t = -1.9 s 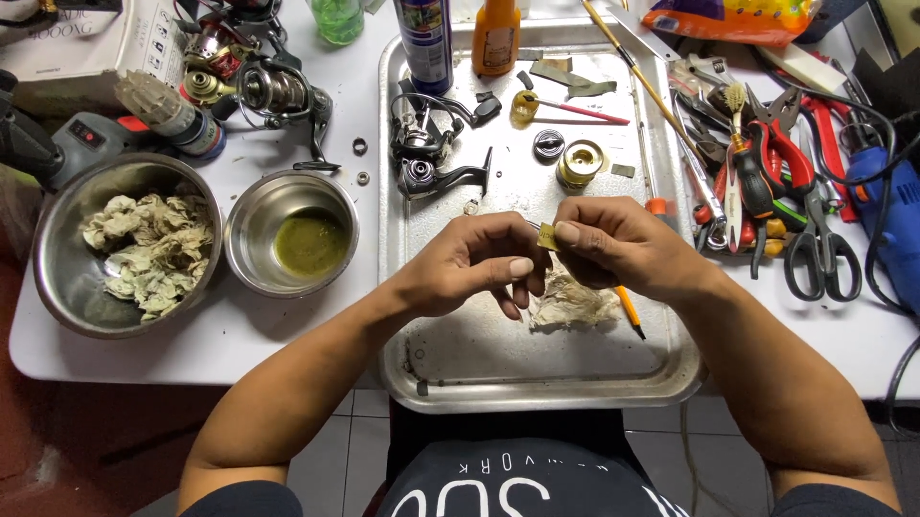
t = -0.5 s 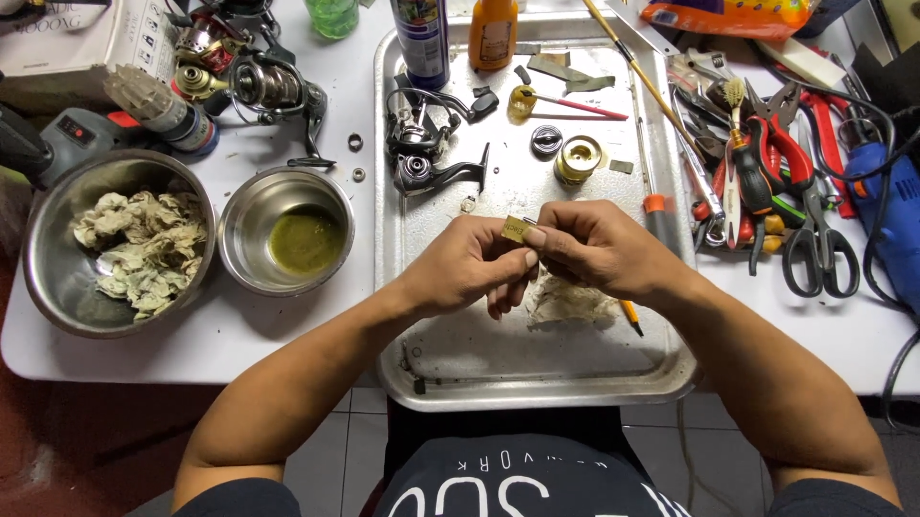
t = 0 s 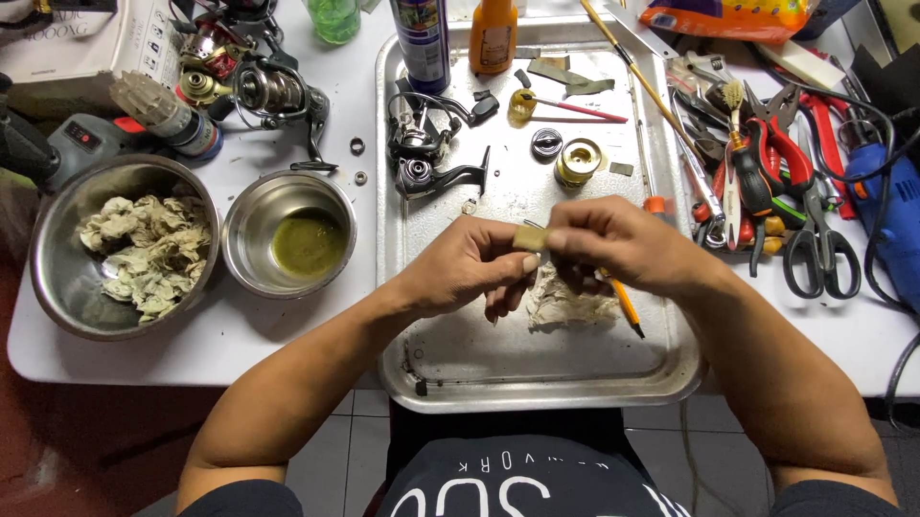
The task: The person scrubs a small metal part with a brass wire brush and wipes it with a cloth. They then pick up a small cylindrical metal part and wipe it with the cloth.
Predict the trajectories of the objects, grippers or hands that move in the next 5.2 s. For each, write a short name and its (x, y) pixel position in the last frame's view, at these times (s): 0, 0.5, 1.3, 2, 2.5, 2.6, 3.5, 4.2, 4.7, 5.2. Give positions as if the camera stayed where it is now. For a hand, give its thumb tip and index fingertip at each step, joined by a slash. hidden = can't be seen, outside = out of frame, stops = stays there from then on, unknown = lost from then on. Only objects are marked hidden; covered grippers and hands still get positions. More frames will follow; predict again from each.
small metal washer: hidden (522, 228) (544, 257) hidden hidden hidden hidden hidden hidden (526, 226)
yellowish sandpaper strip: (530, 238) (496, 275) stops
crumpled white cloth: (569, 302) (569, 302) (584, 260) (537, 254) (529, 246) (533, 249) (542, 270) (526, 281) (535, 271) (535, 265)
left hand: (542, 260)/(543, 279) (515, 235)/(515, 246) (541, 263)/(533, 262) (519, 244)/(530, 239) (527, 252)/(521, 206) (536, 260)/(533, 207) (535, 239)/(539, 211) (532, 259)/(533, 228) (526, 234)/(523, 220) (510, 221)/(524, 205)
right hand: (546, 240)/(549, 265) (536, 253)/(537, 254) (575, 252)/(573, 230) (546, 236)/(558, 236) (549, 234)/(542, 241) (546, 237)/(543, 244) (546, 231)/(549, 237) (539, 248)/(539, 239) (527, 260)/(534, 236) (528, 228)/(512, 243)

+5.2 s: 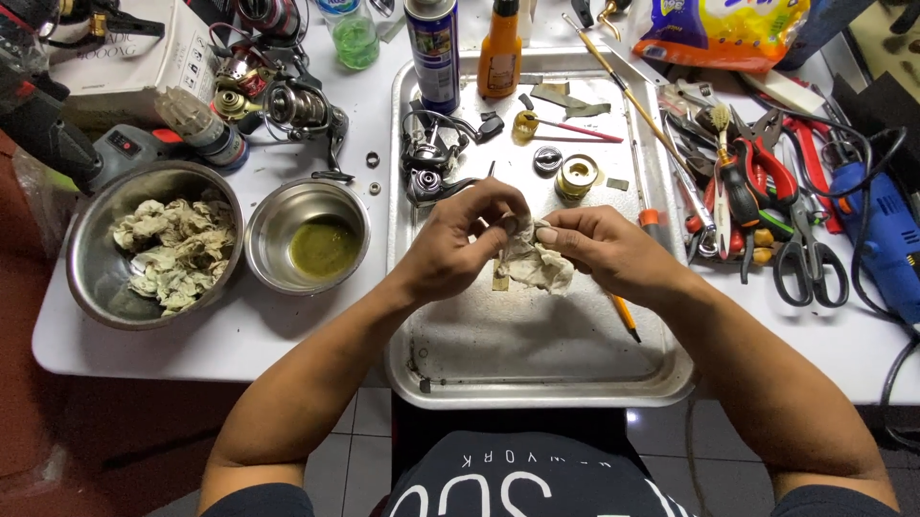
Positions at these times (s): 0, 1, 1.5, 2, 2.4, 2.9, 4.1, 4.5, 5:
small metal washer: (526, 228) (535, 235) (543, 227) (546, 240) (549, 251) (545, 244) (528, 222) (525, 212) (524, 209)
crumpled white cloth: (535, 263) (548, 269) (552, 260) (548, 296) (550, 282) stops
left hand: (512, 223)/(525, 209) (531, 242)/(536, 224) (527, 226)/(538, 224) (530, 250)/(544, 252) (534, 253)/(548, 260) (540, 247)/(542, 241) (530, 239)/(531, 214) (526, 230)/(526, 206) (524, 228)/(526, 203)
right hand: (528, 230)/(513, 245) (545, 229)/(519, 251) (548, 221)/(526, 250) (533, 294)/(552, 305) (564, 250)/(554, 269) (551, 243)/(550, 270) (646, 156)/(645, 166) (626, 180)/(634, 161) (619, 189)/(629, 170)

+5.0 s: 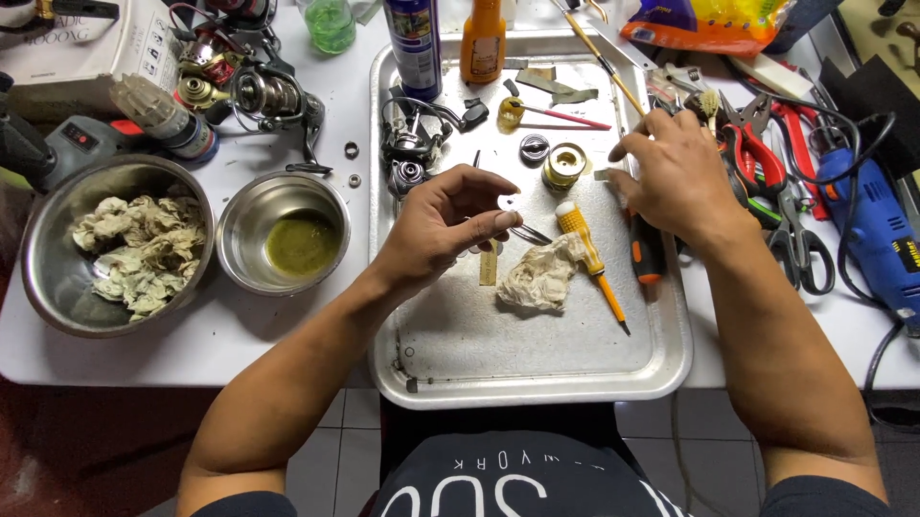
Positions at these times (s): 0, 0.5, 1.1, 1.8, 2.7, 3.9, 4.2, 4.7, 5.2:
small metal washer: (509, 203) (499, 191) (504, 214) (503, 288) (511, 290) (524, 238) (517, 235) hidden hidden
dark gray sandpaper strip: (561, 90) (561, 90) (557, 146) (550, 245) (531, 252) (530, 234) (521, 230) (518, 237) (523, 227)
left hand: (510, 222)/(511, 195) (502, 209)/(505, 185) (508, 229)/(513, 203) (503, 312)/(522, 278) (510, 308)/(532, 276) (526, 249)/(519, 248) (519, 240)/(521, 247) (527, 248)/(523, 247) (526, 244)/(521, 250)
right hand: (606, 178)/(616, 158) (589, 92)/(582, 73) (584, 101)/(579, 97) (565, 229)/(565, 239) (541, 245)/(531, 249) (535, 234)/(528, 243) (531, 238)/(531, 248) (524, 235)/(534, 255) (529, 229)/(528, 240)

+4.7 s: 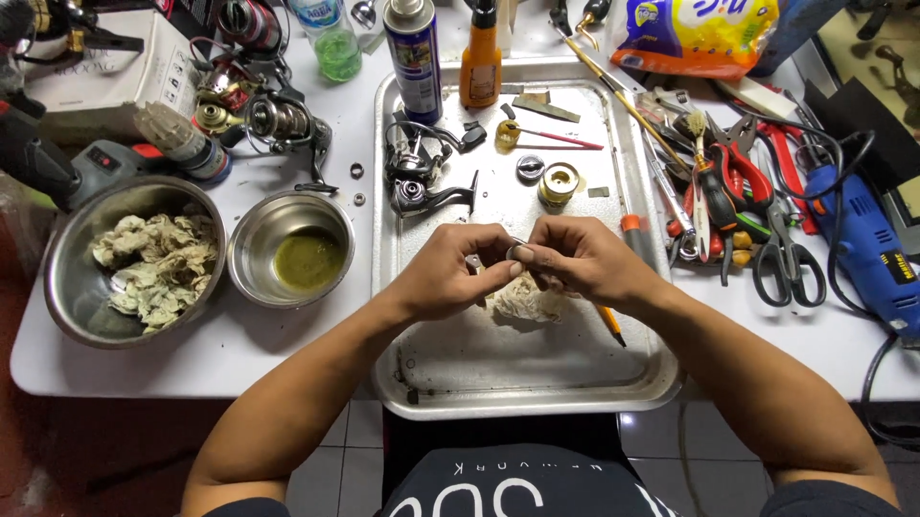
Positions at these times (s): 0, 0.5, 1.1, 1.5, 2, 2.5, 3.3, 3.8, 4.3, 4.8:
dark gray sandpaper strip: (515, 251) (520, 242) (518, 242) (520, 243) (513, 247) (514, 248) (527, 186) (529, 207) (523, 203) (515, 213)
left hand: (523, 261)/(519, 261) (522, 258)/(517, 264) (515, 257)/(513, 268) (517, 252)/(513, 262) (515, 260)/(512, 268) (516, 258)/(511, 266) (526, 208)/(522, 221) (516, 223)/(512, 236) (531, 223)/(526, 225) (521, 232)/(523, 235)
right hand: (521, 249)/(531, 269) (525, 244)/(525, 254) (520, 249)/(523, 263) (522, 245)/(525, 257) (519, 247)/(528, 265) (518, 248)/(519, 262) (536, 191)/(536, 185) (536, 209)/(536, 202) (530, 206)/(531, 219) (522, 218)/(529, 243)

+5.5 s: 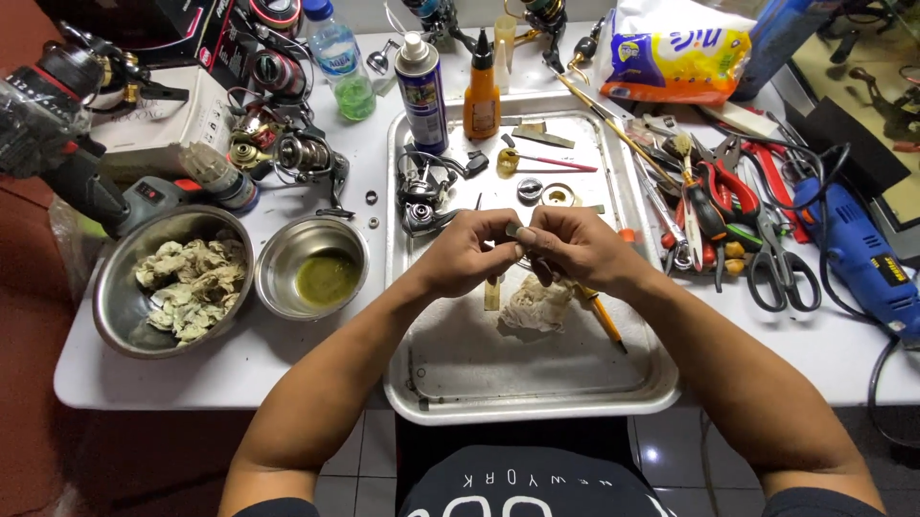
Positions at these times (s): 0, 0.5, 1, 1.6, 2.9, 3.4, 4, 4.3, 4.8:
left hand: (524, 249)/(522, 252) (522, 242)/(518, 247) (531, 239)/(528, 247) (536, 241)/(535, 244) (533, 241)/(530, 248) (520, 229)/(519, 237) (518, 245)/(516, 255) (528, 242)/(527, 240) (520, 233)/(520, 242)
right hand: (522, 234)/(530, 257) (526, 230)/(529, 251) (526, 220)/(530, 245) (529, 216)/(534, 238) (523, 218)/(526, 245) (528, 223)/(520, 240) (524, 230)/(533, 250) (532, 215)/(537, 243) (536, 215)/(538, 235)

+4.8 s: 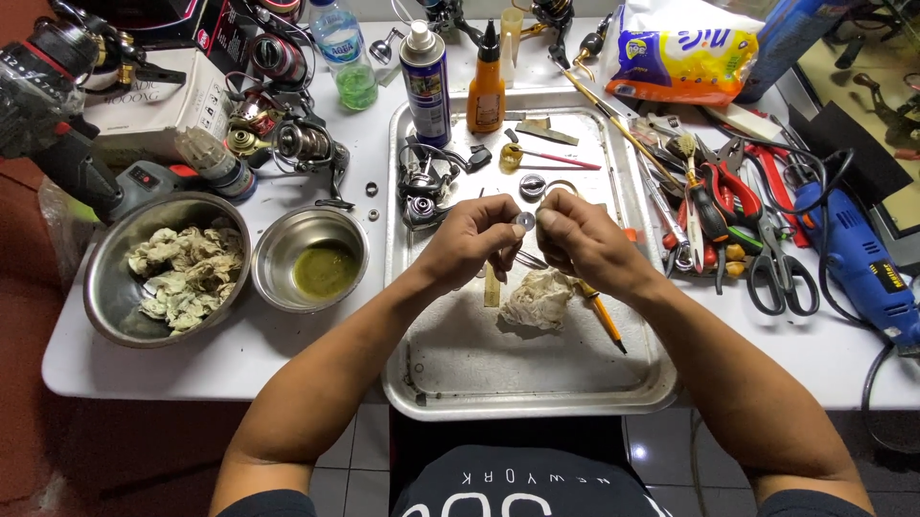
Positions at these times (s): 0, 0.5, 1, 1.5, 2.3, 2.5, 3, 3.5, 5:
dark gray sandpaper strip: hidden (525, 227) (536, 220) (546, 213) (522, 220) (519, 217) (524, 221) (523, 221) (527, 207)
left hand: (525, 230)/(524, 239) (523, 237)/(520, 246) (528, 246)/(525, 253) (510, 216)/(510, 228) (526, 234)/(523, 246) (529, 238)/(527, 249) (520, 234)/(520, 245) (524, 236)/(523, 245) (534, 236)/(538, 242)
right hand: (541, 211)/(542, 233) (527, 223)/(536, 244) (527, 224)/(539, 250) (555, 205)/(532, 202) (532, 222)/(531, 241) (530, 223)/(533, 245) (532, 224)/(531, 243) (527, 223)/(530, 240) (531, 214)/(538, 228)

